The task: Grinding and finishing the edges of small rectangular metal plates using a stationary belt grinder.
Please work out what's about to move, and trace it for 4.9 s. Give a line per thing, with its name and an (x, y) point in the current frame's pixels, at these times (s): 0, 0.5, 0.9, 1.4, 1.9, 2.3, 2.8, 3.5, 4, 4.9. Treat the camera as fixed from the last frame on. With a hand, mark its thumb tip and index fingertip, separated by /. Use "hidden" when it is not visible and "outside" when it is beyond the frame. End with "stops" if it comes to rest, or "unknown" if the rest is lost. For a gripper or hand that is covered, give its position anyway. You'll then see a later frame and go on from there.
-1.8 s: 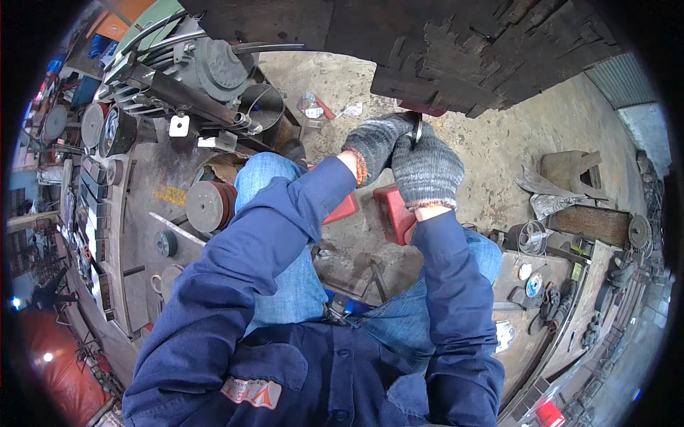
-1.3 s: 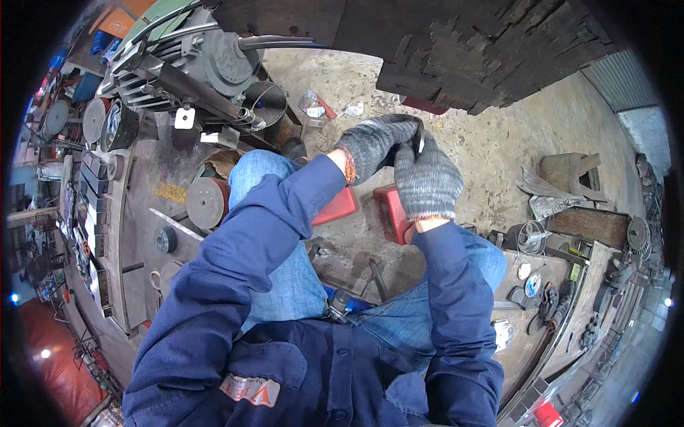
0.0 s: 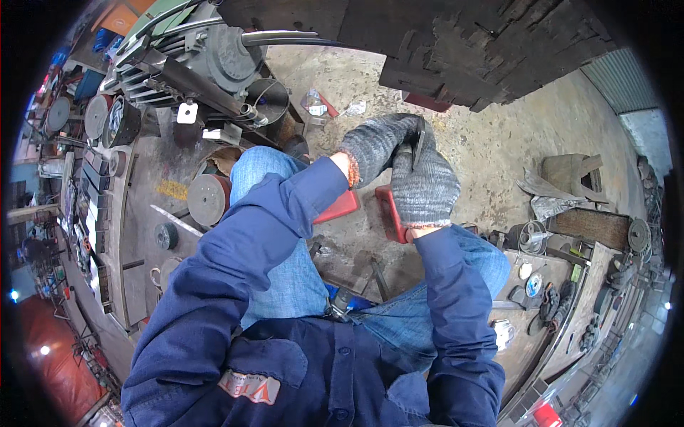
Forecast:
small rectangular metal plate: (418, 149) (421, 134) (418, 127) (422, 133) (417, 127) (407, 141) (409, 148) (422, 135) (424, 126) (411, 159)
left hand: (409, 142)/(420, 132) (410, 136)/(424, 123) (405, 137)/(417, 119) (409, 136)/(421, 120) (409, 125)/(413, 119) (410, 144)/(398, 141) (400, 143)/(399, 127) (417, 126)/(423, 121) (411, 133)/(421, 120) (393, 156)/(403, 140)
right hand: (404, 150)/(423, 132) (406, 141)/(424, 128) (407, 133)/(418, 131) (407, 139)/(419, 131) (406, 131)/(416, 129) (393, 169)/(411, 151) (398, 161)/(424, 131) (404, 147)/(425, 120) (411, 132)/(422, 130) (404, 173)/(414, 155)

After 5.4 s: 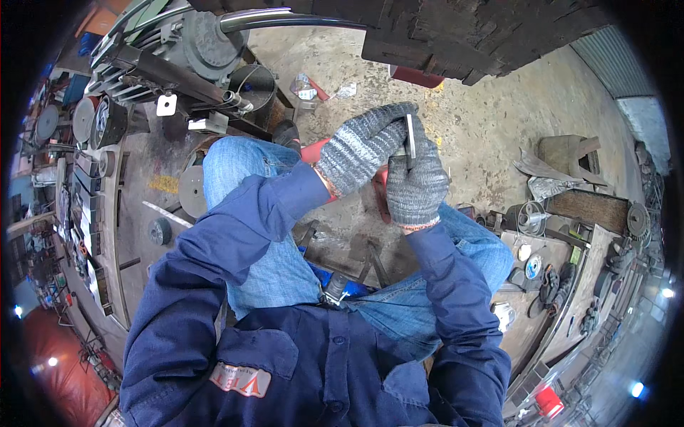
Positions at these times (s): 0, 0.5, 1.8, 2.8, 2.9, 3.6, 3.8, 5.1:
small rectangular metal plate: (410, 137) (406, 115) (399, 94) (409, 123) (410, 122) (409, 104) (411, 109) (503, 315)
left hand: (395, 144)/(412, 125) (390, 119)/(404, 107) (388, 103)/(397, 94) (399, 119)/(411, 105) (402, 117)/(413, 106) (397, 111)/(407, 95) (402, 114)/(411, 102) (384, 116)/(385, 109)
right hand: (401, 155)/(413, 125) (384, 137)/(402, 120) (384, 101)/(397, 97) (398, 133)/(414, 115) (400, 131)/(415, 116) (399, 111)/(413, 101) (398, 117)/(412, 104) (499, 348)/(496, 343)

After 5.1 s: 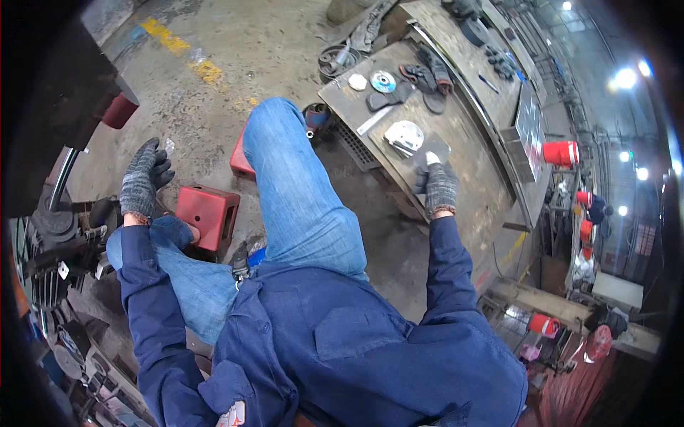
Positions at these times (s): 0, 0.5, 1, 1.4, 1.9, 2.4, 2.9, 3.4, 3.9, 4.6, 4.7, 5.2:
small rectangular metal plate: (432, 152) (441, 187) (410, 155) (367, 116) (303, 69) (165, 126) (155, 131) (157, 123) (150, 128) (151, 125) (153, 128) (163, 135)
left hand: (152, 146)/(157, 141) (177, 153)/(181, 152) (206, 162)/(206, 155) (206, 167)/(205, 166) (229, 136)/(219, 100) (159, 142)/(168, 135) (154, 136)/(159, 123) (161, 133)/(159, 122) (152, 136)/(151, 124) (154, 131)/(153, 125) (154, 135)/(153, 122) (154, 137)/(159, 122)
right hand: (431, 159)/(428, 160) (438, 191)/(447, 185) (406, 147)/(405, 130) (377, 124)/(365, 108) (313, 52)/(290, 51) (166, 131)/(176, 136) (156, 155)/(157, 129) (150, 136)/(157, 121) (145, 141)/(149, 124) (145, 137)/(154, 125) (150, 143)/(153, 128) (166, 156)/(161, 135)

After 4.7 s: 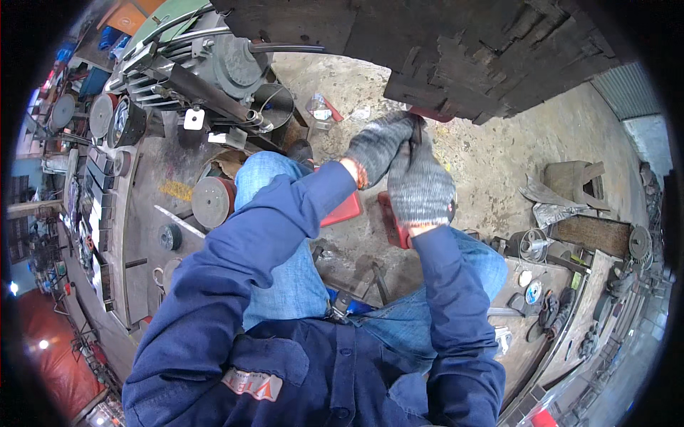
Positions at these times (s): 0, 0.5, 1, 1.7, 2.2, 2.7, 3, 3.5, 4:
small rectangular metal plate: (416, 135) (422, 162) (422, 126) (419, 122) (424, 134) (424, 172) (422, 140) (413, 121) (409, 150)
left hand: (409, 140)/(417, 126) (415, 150)/(429, 142) (417, 139)/(423, 124) (416, 131)/(418, 122) (415, 138)/(420, 123) (415, 157)/(429, 145) (410, 145)/(425, 133) (405, 132)/(409, 118) (405, 137)/(415, 142)
right hand: (405, 147)/(416, 135) (404, 181)/(420, 158) (416, 134)/(427, 131) (414, 126)/(423, 127) (415, 137)/(425, 132) (402, 183)/(417, 162) (407, 156)/(426, 136) (407, 127)/(415, 123) (398, 159)/(410, 151)

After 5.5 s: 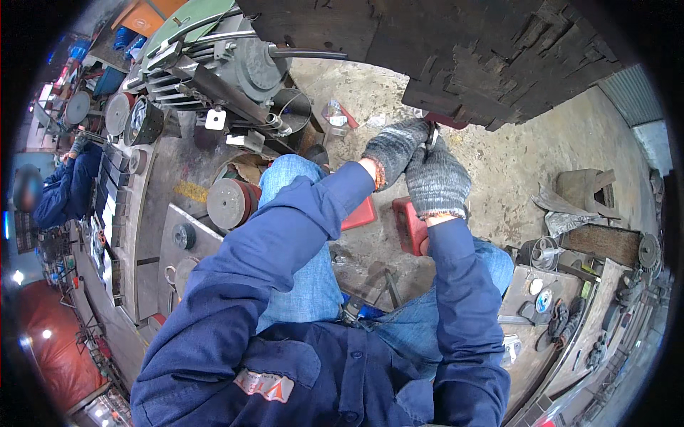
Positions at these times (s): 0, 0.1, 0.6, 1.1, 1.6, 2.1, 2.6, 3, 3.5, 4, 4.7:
small rectangular metal plate: (433, 137) (431, 135) (436, 142) (441, 163) (439, 142) (439, 140) (425, 144) (414, 151) (415, 158) (415, 158) (434, 151)
left hand: (420, 146)/(428, 133) (420, 145)/(429, 132) (423, 146)/(431, 138) (427, 160)/(442, 147) (432, 148)/(441, 139) (427, 149)/(435, 139) (435, 148)/(427, 131) (424, 143)/(418, 136) (414, 124)/(413, 144) (415, 124)/(414, 146) (434, 154)/(435, 150)
right hand: (418, 146)/(430, 140) (418, 146)/(431, 141) (420, 156)/(434, 147) (422, 179)/(436, 167) (428, 154)/(439, 147) (423, 151)/(436, 144) (424, 162)/(430, 165) (404, 159)/(415, 153) (402, 162)/(419, 156) (407, 165)/(421, 155) (412, 172)/(422, 172)

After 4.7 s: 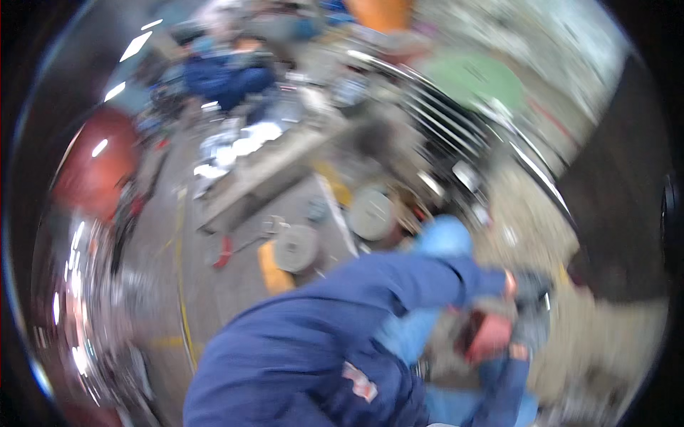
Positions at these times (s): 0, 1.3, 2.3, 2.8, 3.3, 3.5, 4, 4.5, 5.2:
small rectangular metal plate: (546, 300) (553, 297) (554, 289) (554, 298) (543, 304) (533, 316) (537, 309) (548, 300) (553, 302)
left hand: (544, 301)/(544, 299) (547, 295)/(556, 291) (542, 292)/(552, 288) (548, 298)/(554, 296) (545, 296)/(553, 294) (535, 305)/(548, 294) (541, 297)/(551, 292) (547, 292)/(556, 289) (542, 300)/(552, 295)
right hand: (528, 305)/(531, 309) (545, 296)/(552, 295) (550, 288)/(552, 292) (546, 299)/(554, 298) (534, 305)/(536, 306) (524, 314)/(535, 305) (525, 308)/(540, 300) (541, 296)/(555, 292) (545, 300)/(551, 299)

